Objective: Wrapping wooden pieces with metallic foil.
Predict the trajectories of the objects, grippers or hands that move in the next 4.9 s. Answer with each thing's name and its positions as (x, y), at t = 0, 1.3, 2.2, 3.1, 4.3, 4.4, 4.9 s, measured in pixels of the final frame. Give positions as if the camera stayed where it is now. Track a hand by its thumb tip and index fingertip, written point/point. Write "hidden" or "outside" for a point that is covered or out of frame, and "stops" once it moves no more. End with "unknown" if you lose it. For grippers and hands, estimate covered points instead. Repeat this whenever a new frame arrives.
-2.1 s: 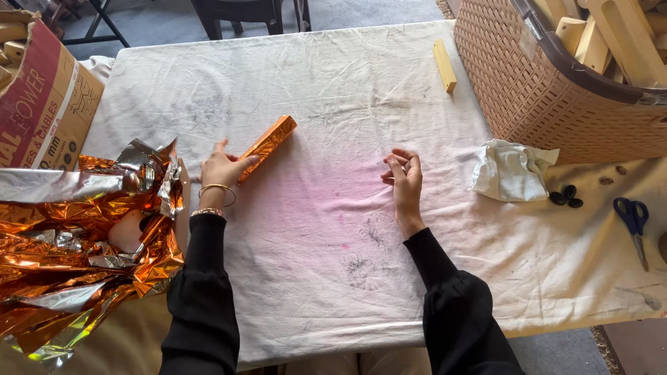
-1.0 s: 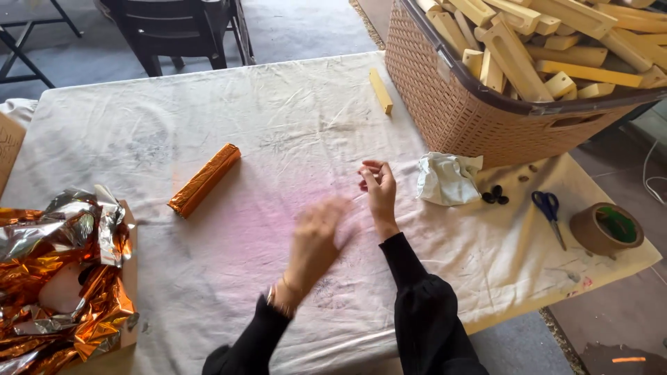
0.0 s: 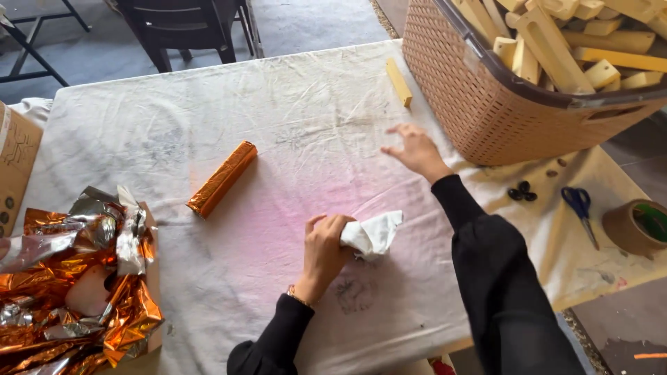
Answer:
white cloth rag: (371, 234) (378, 237) (349, 218) (325, 200) (378, 188) (382, 183) (346, 207)
slotted wooden piece: (398, 82) (398, 82) (398, 82) (398, 82) (398, 82) (347, 202) (333, 201)
slotted wooden piece: hidden hidden (519, 24) (367, 171) stops
left hand: (355, 241)/(352, 223) (364, 237)/(361, 225) (339, 230)/(337, 212) (320, 201)/(316, 191) (344, 224)/(323, 192) (332, 228)/(326, 206) (319, 235)/(301, 194)
right hand: (380, 155)/(383, 142) (458, 68)/(466, 57) (561, 50)/(566, 52) (349, 197)/(358, 160) (380, 174)/(377, 168) (383, 171)/(391, 157) (347, 207)/(340, 195)

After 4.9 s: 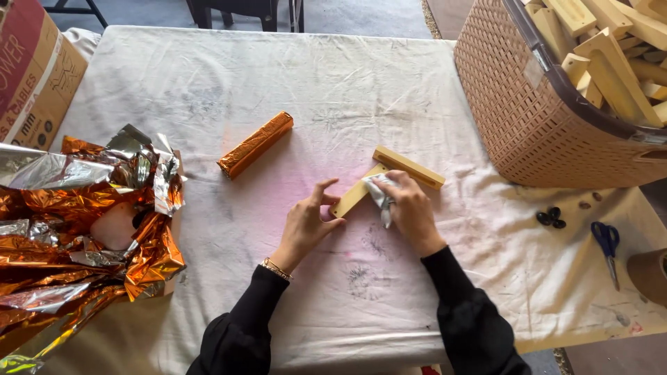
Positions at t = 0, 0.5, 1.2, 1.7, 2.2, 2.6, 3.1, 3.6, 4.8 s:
white cloth rag: (381, 196) (352, 220) (380, 194) (356, 202) (371, 197) (379, 185) (373, 184) (355, 200) (378, 178)
left hand: (344, 221)/(334, 177) (342, 216)/(339, 183) (343, 218)/(340, 187) (341, 220)/(339, 192) (345, 213)/(336, 198) stops
right hand: (376, 197)/(372, 185) (356, 212)/(347, 203) (373, 202)/(372, 187) (360, 214)/(348, 198) (371, 202)/(363, 189) (376, 195)/(369, 184) (377, 194)/(367, 182) (368, 209)/(353, 198) (378, 191)/(366, 178)

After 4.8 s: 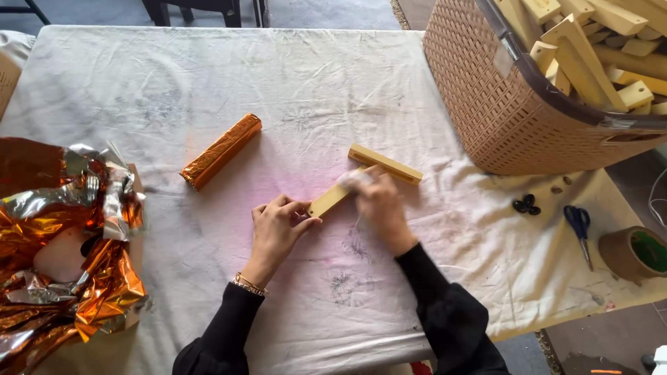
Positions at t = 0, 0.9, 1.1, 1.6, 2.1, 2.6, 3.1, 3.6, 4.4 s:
white cloth rag: (355, 181) (314, 215) (375, 181) (355, 182) (329, 200) (343, 198) (331, 204) (364, 177) (368, 178)
left hand: (320, 221)/(309, 205) (305, 216)/(303, 187) (311, 220)/(305, 188) (310, 216)/(309, 198) (315, 216)/(310, 206) (340, 237)/(334, 220) (314, 214)/(312, 186) (317, 217)/(310, 188) (315, 209)/(306, 196)
right hand: (356, 195)/(343, 182) (331, 225)/(314, 213) (374, 192)/(367, 178) (361, 195)/(351, 183) (340, 208)/(334, 198) (351, 206)/(343, 195) (341, 208)/(332, 198) (368, 185)/(356, 176) (365, 188)/(358, 175)

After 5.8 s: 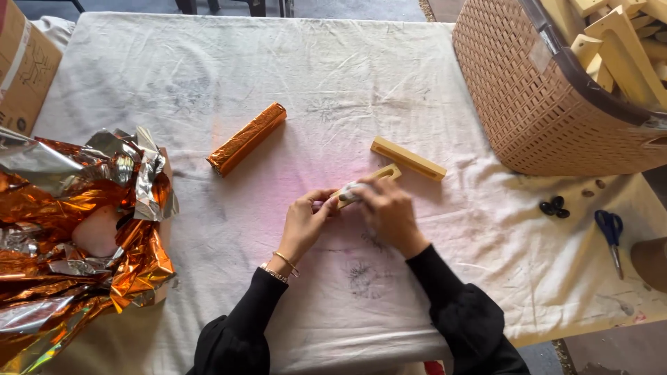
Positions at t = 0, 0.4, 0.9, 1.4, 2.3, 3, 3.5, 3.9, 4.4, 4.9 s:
white cloth rag: (353, 192) (360, 192) (382, 182) (399, 168) (351, 200) (416, 176) (417, 181) (398, 168) (413, 171) (372, 197)
slotted wooden piece: (367, 184) (366, 186) (359, 188) (357, 175) (367, 192) (362, 185) (400, 210) (371, 188) (390, 195) (339, 179)
left hand: (334, 198)/(334, 191) (332, 198)/(335, 189) (333, 199)/(333, 190) (332, 199)/(332, 182) (335, 206)/(333, 176) (338, 201)/(331, 192) (368, 233)/(375, 219) (344, 206)/(354, 199) (377, 236)/(376, 207) (363, 224)/(308, 158)
right hand: (359, 198)/(356, 189) (363, 197)/(358, 192) (379, 190)/(374, 183) (399, 178)/(394, 168) (361, 210)/(350, 197) (423, 165)/(417, 155) (434, 168)/(426, 163) (418, 169)/(396, 159) (416, 169)/(408, 162) (366, 202)/(357, 194)

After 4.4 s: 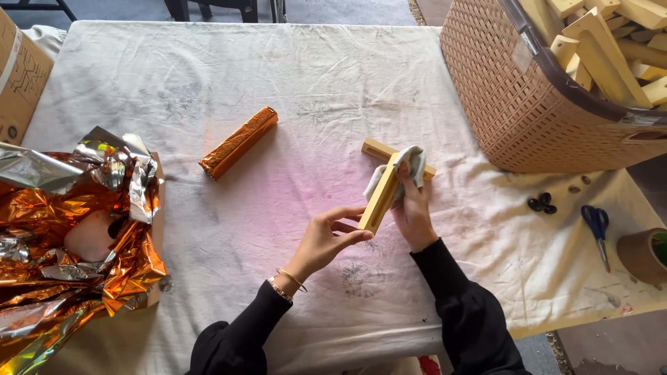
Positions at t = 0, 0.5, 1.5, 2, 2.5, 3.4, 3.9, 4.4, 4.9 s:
white cloth rag: (404, 170) (364, 197) (343, 211) (363, 192) (382, 178) (375, 179) (359, 193) (336, 210) (334, 202)
slotted wooden piece: (381, 194) (331, 179) (353, 192) (353, 195) (359, 191) (356, 191) (354, 190) (357, 186) (352, 182)
left hand: (370, 234)/(369, 206) (356, 222)/(298, 159) (333, 220)/(323, 200) (339, 220)/(326, 202) (337, 221)/(325, 204) (335, 220)/(326, 204) (332, 217)/(322, 200) stops
right hand: (407, 168)/(399, 161) (359, 202)/(350, 194) (348, 205)/(339, 203) (365, 189)/(361, 186) (383, 183)/(374, 179) (371, 183)/(367, 176) (366, 192)/(361, 181) (350, 208)/(334, 195) (341, 210)/(334, 195)

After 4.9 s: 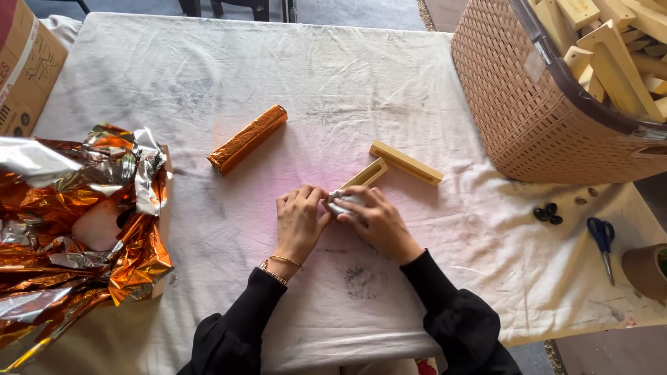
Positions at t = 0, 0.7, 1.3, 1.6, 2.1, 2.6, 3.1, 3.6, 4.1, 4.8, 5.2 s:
white cloth rag: (341, 202) (396, 176) (350, 206) (387, 183) (388, 183) (344, 199) (341, 203) (368, 187) (349, 196) (391, 184) (364, 192)
left hand: (336, 211)/(327, 195) (326, 199)/(327, 189) (341, 218)/(330, 193) (339, 218)/(329, 191) (338, 204)/(333, 193) (337, 202)/(333, 197) (338, 217)/(331, 192) (339, 213)/(327, 202) (331, 210)/(327, 189) (331, 204)/(334, 197) (334, 211)/(326, 179)
right hand: (347, 210)/(341, 195) (392, 179)/(390, 165) (355, 210)/(347, 202) (384, 192)/(381, 187) (381, 186)/(378, 176) (355, 208)/(345, 196) (348, 215)/(339, 203) (370, 193)/(366, 185) (356, 209)/(349, 199) (389, 187)/(387, 173) (361, 195)/(362, 187)

